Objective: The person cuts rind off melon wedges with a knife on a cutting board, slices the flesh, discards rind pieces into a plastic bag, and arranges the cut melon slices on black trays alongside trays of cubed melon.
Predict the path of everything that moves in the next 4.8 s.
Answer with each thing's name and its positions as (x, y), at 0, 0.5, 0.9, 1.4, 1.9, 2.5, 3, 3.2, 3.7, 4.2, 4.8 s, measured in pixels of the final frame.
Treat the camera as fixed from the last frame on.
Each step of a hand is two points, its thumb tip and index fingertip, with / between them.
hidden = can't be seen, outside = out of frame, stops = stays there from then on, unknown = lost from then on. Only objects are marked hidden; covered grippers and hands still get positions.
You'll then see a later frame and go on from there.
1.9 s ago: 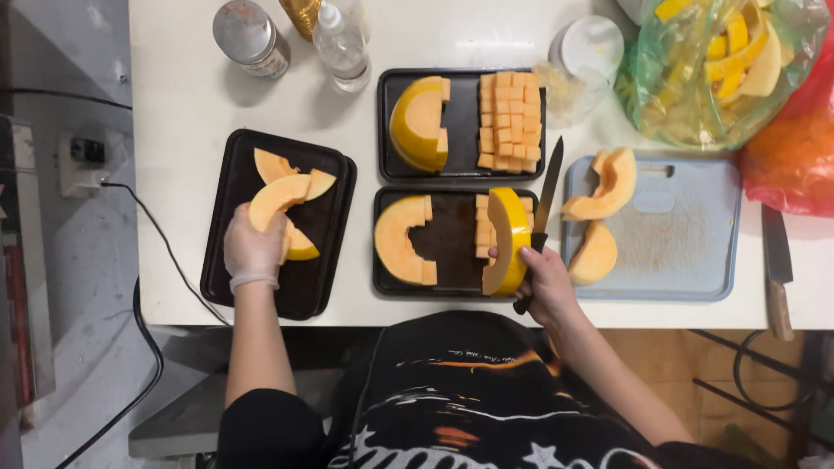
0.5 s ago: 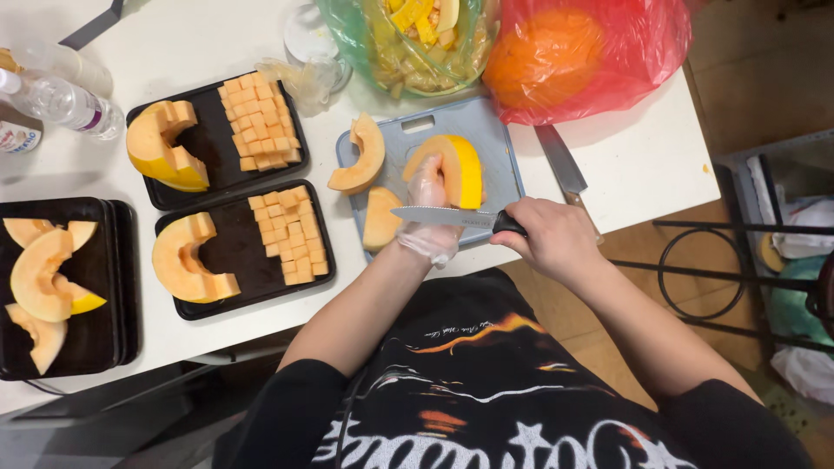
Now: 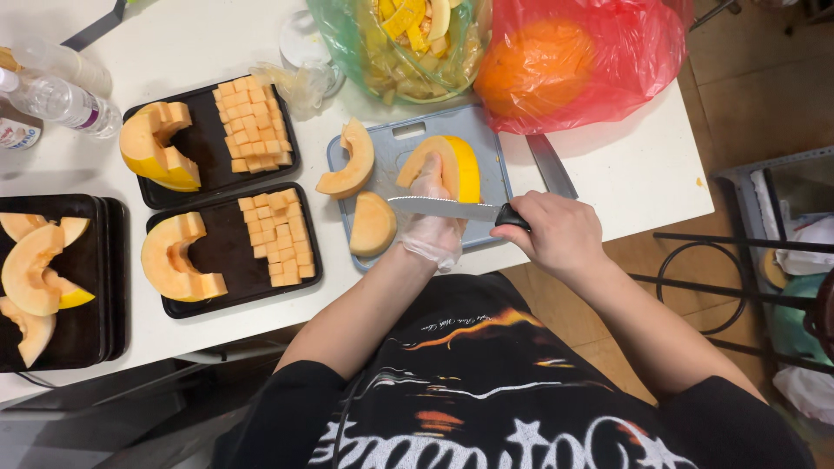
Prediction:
black-handled knife: (469, 211) (470, 200) (478, 200) (467, 174) (454, 178) (454, 167) (462, 157) (461, 157) (466, 164) (459, 162) (480, 149)
curved melon wedge: (447, 162) (440, 161) (436, 163) (451, 178) (436, 163) (455, 184) (451, 178) (453, 173) (447, 182) (441, 196) (410, 181)
left hand: (430, 152)/(455, 154) (419, 156)/(441, 153) (424, 160)/(449, 162) (442, 172)/(464, 169) (421, 150)/(454, 153) (440, 181)/(453, 192) (439, 171)/(461, 186) (448, 160)/(457, 169) (437, 170)/(453, 182) (435, 186)/(452, 195) (403, 171)/(425, 186)
right hand: (492, 235)/(518, 212) (488, 227)/(512, 204) (491, 222)/(516, 203) (496, 199)/(511, 190) (480, 203)/(504, 188) (484, 193)/(510, 183) (486, 183)/(508, 170) (487, 185)/(511, 171) (485, 186)/(507, 175) (479, 181)/(493, 174) (487, 159)/(488, 174)

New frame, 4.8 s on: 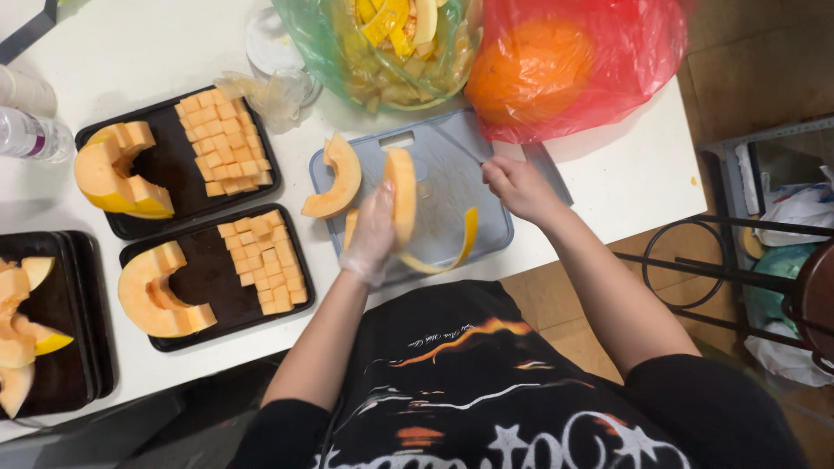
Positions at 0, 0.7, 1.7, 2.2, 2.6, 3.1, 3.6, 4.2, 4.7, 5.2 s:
black-handled knife: (472, 155) (452, 223) (503, 47) outside (520, 206) (426, 189) (383, 204) (414, 206) (482, 239) (447, 200)
curved melon wedge: (401, 195) (388, 201) (349, 183) (356, 182) (384, 219) (196, 264) (150, 292) (203, 254) (368, 237) (358, 245)
yellow rind strip: (456, 259) (435, 234) (451, 86) (378, 4) (378, 4) (378, 4) (378, 4) hidden hidden hidden
left hand: (394, 188)/(417, 198) (407, 208)/(404, 191) (388, 207)/(375, 185) (395, 208)/(387, 189) (385, 207)/(400, 209) (229, 265)/(220, 259) (182, 284)/(175, 279) (239, 257)/(237, 244) (374, 238)/(372, 220) (227, 254)/(207, 247)
right hand: (480, 167)/(481, 180) (464, 245)/(466, 225) (481, 103)/(477, 98) outside (501, 226)/(496, 222) (416, 216)/(412, 212) (374, 228)/(371, 224) (396, 229)/(395, 225) (460, 252)/(459, 248) (432, 223)/(429, 222)

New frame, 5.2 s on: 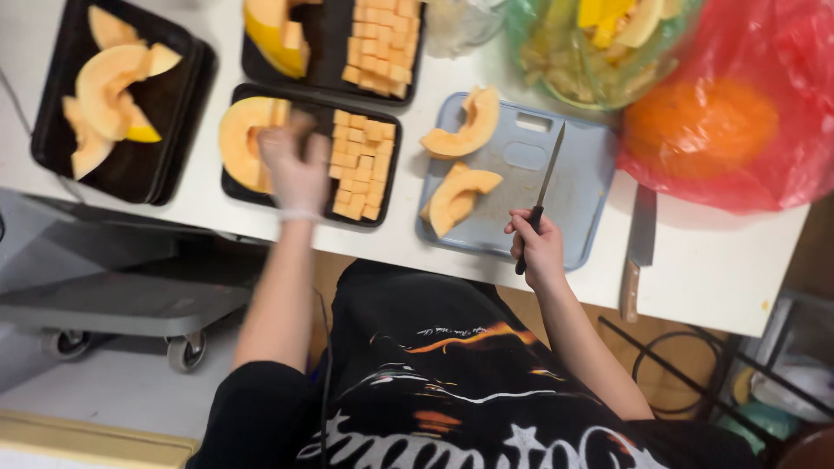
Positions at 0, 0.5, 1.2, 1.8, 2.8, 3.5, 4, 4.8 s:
black-handled knife: (541, 198) (506, 181) (509, 163) (603, 177) (571, 228) (576, 219) (578, 201) (577, 218)
thick curved melon wedge: (238, 138) (232, 117) (437, 187) (548, 180) (578, 180) (583, 182) (581, 200) (582, 214)
left hand: (323, 137)/(307, 121) (247, 135)/(234, 122) (426, 208)/(449, 156) (492, 155)/(515, 167) (545, 151)/(572, 163) (551, 156)/(573, 162) (549, 173)/(570, 178) (558, 198)/(574, 192)
right hand: (515, 211)/(511, 208) (481, 197)/(478, 193) (459, 202)/(474, 187) (559, 205)/(581, 188) (587, 264)/(618, 255) (588, 252)/(621, 245) (595, 241)/(621, 247) (596, 252)/(617, 255)

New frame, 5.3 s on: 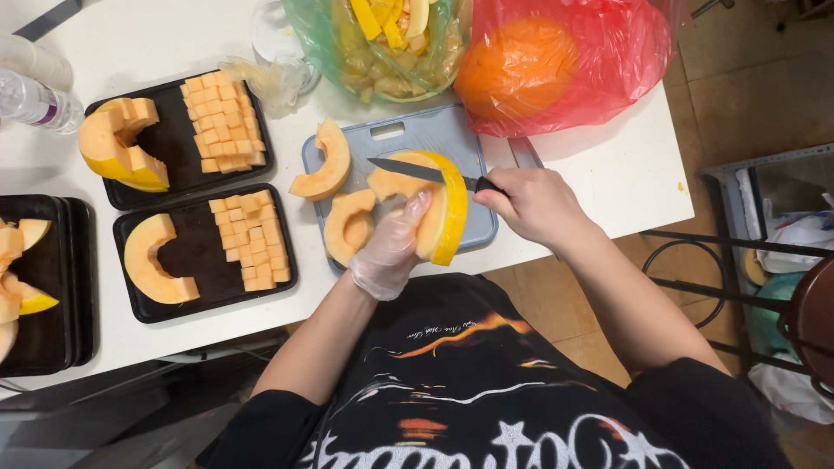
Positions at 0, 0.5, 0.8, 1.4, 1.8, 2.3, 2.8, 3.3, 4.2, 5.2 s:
black-handled knife: (446, 177) (446, 176) (454, 178) (451, 176) (451, 186) (452, 183) (443, 167) (442, 167) (465, 166) (456, 163)
thick curved melon wedge: (430, 189) (422, 165) (433, 172) (437, 177) (434, 177) (436, 180) (420, 152) (425, 166) (424, 175) (429, 186)
left hand: (424, 193)/(441, 180) (412, 170)/(431, 171) (428, 185)/(440, 177) (431, 195)/(435, 181) (425, 190)/(442, 193) (428, 195)/(441, 201) (405, 167)/(413, 151) (412, 161)/(422, 156) (412, 170)/(426, 177) (411, 161)/(427, 169)
right hand: (480, 199)/(500, 195) (474, 198)/(498, 188) (484, 200)/(508, 191) (480, 197)/(501, 188) (479, 207)/(501, 197) (483, 201)/(502, 191) (466, 188)/(495, 173) (472, 187)/(495, 172) (485, 188)/(502, 177) (476, 183)/(495, 172)

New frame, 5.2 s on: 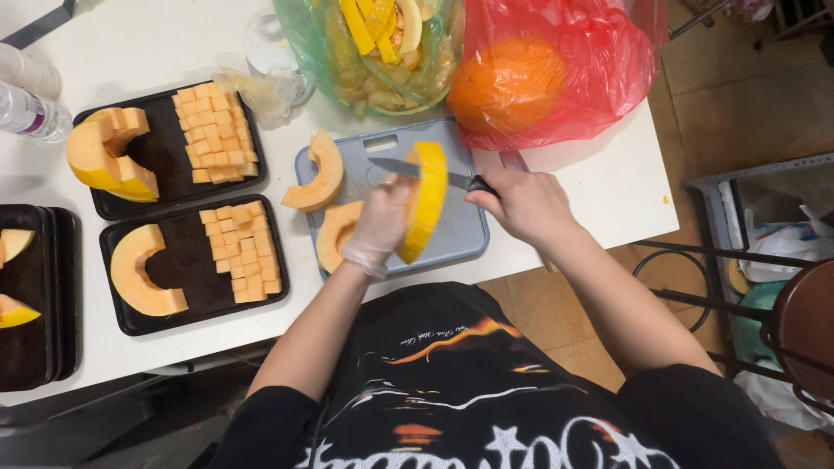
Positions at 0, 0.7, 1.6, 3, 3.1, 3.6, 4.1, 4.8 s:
black-handled knife: (448, 177) (438, 180) (435, 180) (446, 194) (440, 206) (471, 114) outside outside
thick curved melon wedge: (421, 199) (407, 209) (416, 216) (391, 186) (386, 188) (338, 196) (335, 198) (361, 191)
yellow rind strip: hidden hidden hidden (416, 257) (416, 257) (445, 170) outside (392, 13)
left hand: (404, 176)/(419, 183) (393, 187)/(406, 197) (402, 197)/(405, 212) (375, 166)/(394, 176) (369, 168)/(388, 173) (321, 180)/(341, 169) (325, 188)/(336, 180) (354, 187)/(363, 179)
right hand: (467, 197)/(486, 186) (459, 198)/(478, 192) (456, 196)/(469, 191) (437, 214)/(452, 222) (427, 229)/(448, 234) (452, 124)/(456, 115) outside (397, 11)/outside

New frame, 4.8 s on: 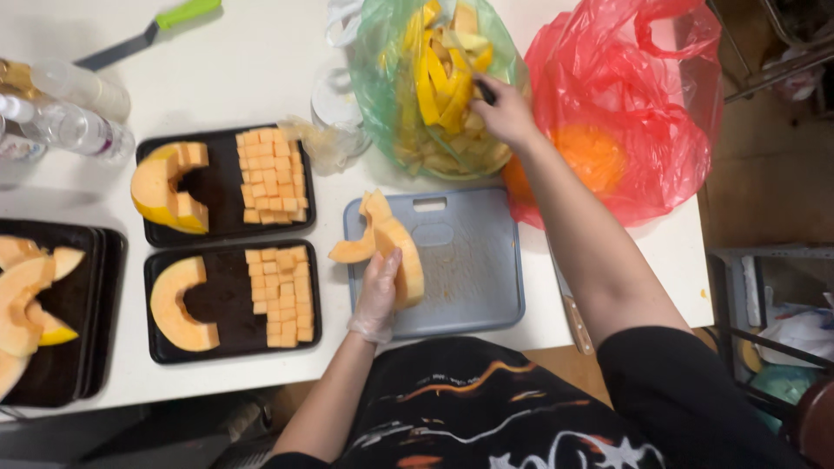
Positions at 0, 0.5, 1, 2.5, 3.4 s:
black-handled knife: (477, 82) (560, 259) (577, 309) (337, 264) (458, 258)
thick curved melon wedge: (401, 254) (453, 267) (407, 269) (487, 226) (487, 226)
curved melon wedge: (168, 305) (168, 305) (168, 305) (207, 295) (377, 278)
yellow rind strip: (456, 89) (441, 103) hidden hidden hidden
left hand: (395, 249)/(402, 237) (470, 292)/(442, 257) (431, 299)/(397, 266) (216, 285)/(190, 272) (347, 331)/(357, 308)
right hand: (463, 92)/(465, 64) (534, 277)/(530, 266) (550, 318)/(547, 307) (323, 295)/(320, 287) (418, 294)/(428, 291)

